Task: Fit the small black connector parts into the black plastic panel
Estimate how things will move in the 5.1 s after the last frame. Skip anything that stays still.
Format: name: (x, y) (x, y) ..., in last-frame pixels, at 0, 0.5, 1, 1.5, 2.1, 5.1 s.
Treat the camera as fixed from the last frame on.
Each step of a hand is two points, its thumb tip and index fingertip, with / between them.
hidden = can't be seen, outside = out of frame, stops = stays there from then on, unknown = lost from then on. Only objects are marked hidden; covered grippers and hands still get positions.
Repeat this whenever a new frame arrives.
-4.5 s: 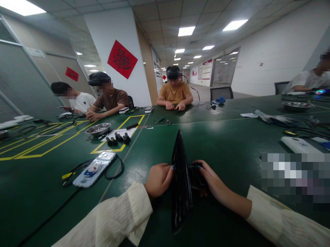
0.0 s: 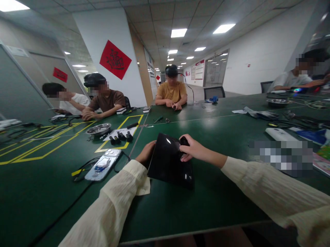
black plastic panel: (171, 161) (176, 168) (175, 167) (175, 159) (194, 142) hidden
small black connector bracket: (183, 146) (178, 148) (179, 152) (178, 147) (195, 132) hidden
left hand: (156, 140)/(159, 142) (147, 141)/(149, 144) (149, 140)/(149, 147) (152, 142)/(154, 150) (162, 146)/(161, 156) (164, 150)/(163, 159)
right hand: (179, 149)/(179, 141) (171, 152)/(174, 144) (159, 186)/(160, 163) (158, 185)/(155, 169) (180, 155)/(179, 148) unknown

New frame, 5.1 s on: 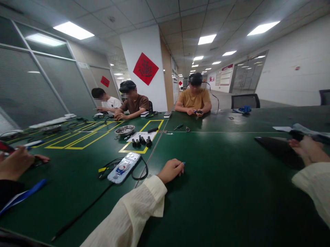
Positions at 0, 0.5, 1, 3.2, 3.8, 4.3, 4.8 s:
black plastic panel: hidden (303, 156) (303, 156) (286, 147) (219, 155) (212, 176) (215, 181)
small black connector bracket: hidden (221, 145) (190, 210) (190, 213) stops
left hand: (184, 163)/(182, 173) (165, 152)/(168, 157) (166, 151)/(170, 154) (183, 160)/(184, 169) (174, 154)/(174, 159) (167, 150)/(171, 154) (166, 148)/(173, 154)

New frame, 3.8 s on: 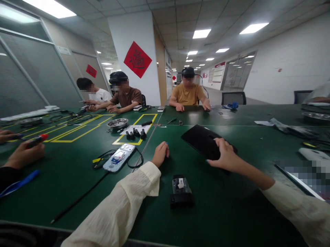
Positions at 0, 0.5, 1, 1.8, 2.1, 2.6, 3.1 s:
black plastic panel: (207, 143) (200, 161) (203, 165) stops
left hand: (167, 144)/(167, 149) (161, 141)/(164, 145) (160, 139)/(167, 145) (160, 141)/(166, 149) (163, 142)/(168, 149) stops
right hand: (208, 159)/(213, 144) (202, 184)/(203, 166) (246, 127)/(251, 117) (252, 138)/(256, 138) (253, 139)/(253, 139) (226, 129)/(222, 126) (213, 206)/(199, 196)

